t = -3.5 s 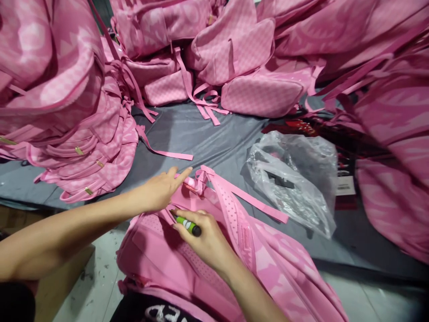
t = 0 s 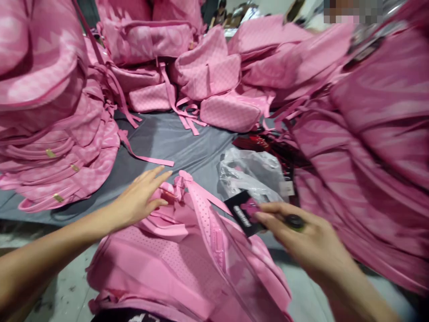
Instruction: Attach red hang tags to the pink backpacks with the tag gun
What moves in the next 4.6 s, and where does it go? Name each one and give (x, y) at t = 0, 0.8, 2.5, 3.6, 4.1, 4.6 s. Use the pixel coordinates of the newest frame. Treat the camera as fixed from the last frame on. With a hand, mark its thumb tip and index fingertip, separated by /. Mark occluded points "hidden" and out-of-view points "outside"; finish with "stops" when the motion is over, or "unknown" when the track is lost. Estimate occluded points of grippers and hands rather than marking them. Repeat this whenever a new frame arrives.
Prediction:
pink camouflage backpack: (188, 259) (170, 263) (181, 250) (182, 242) (182, 200) hidden
green and black pen-shaped tool: hidden hidden hidden (168, 260) outside hidden
left hand: (160, 199)/(173, 175) (134, 226)/(125, 197) unknown

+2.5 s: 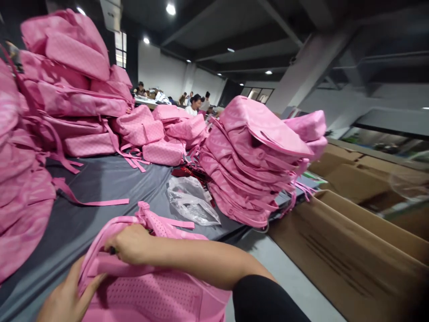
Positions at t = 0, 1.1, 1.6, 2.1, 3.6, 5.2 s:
pink camouflage backpack: (158, 277) (157, 274) (167, 229) (351, 38) (262, 105) (262, 105)
green and black pen-shaped tool: hidden (156, 261) (268, 230) hidden hidden hidden
right hand: (110, 258)/(107, 255) (145, 253)/(136, 240) (267, 227)/(255, 216) (299, 93)/(297, 86) unknown

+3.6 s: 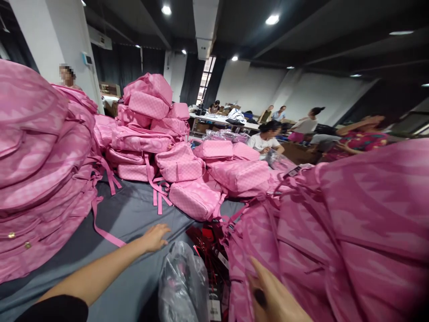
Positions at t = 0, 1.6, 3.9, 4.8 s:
pink checkered shark backpack: hidden (128, 217) (108, 233) (108, 233)
left hand: (164, 244)/(170, 232) (123, 214)/(124, 204) unknown

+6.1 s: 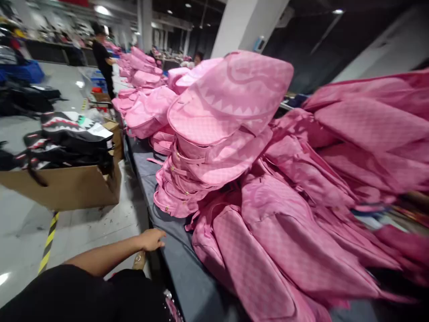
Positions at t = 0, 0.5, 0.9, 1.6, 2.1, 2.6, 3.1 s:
left hand: (162, 247)/(164, 239) (170, 259)/(174, 260) outside outside outside outside outside

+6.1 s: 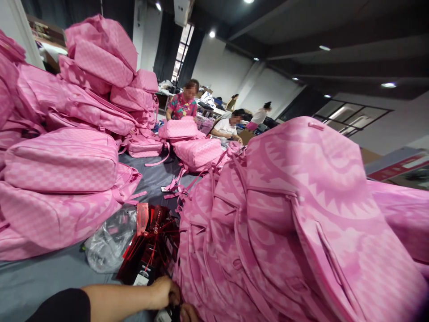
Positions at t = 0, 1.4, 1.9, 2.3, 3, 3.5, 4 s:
single hang tag with barcode: (166, 315) hidden hidden outside outside outside outside

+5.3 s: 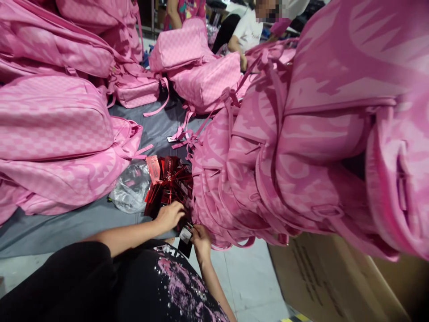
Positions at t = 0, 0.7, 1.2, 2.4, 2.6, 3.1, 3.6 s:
left hand: (182, 213)/(182, 210) (171, 195)/(166, 198) (168, 195)/(167, 195) (197, 218)/(201, 222) (205, 223)/(204, 223) (207, 224)/(205, 221) (200, 226)/(205, 222)
right hand: (194, 227)/(192, 227) (172, 186)/(172, 192) (173, 189)/(172, 190) (216, 225)/(214, 228) (219, 230)/(214, 229) (221, 230)/(213, 227) (229, 238)/(224, 236)

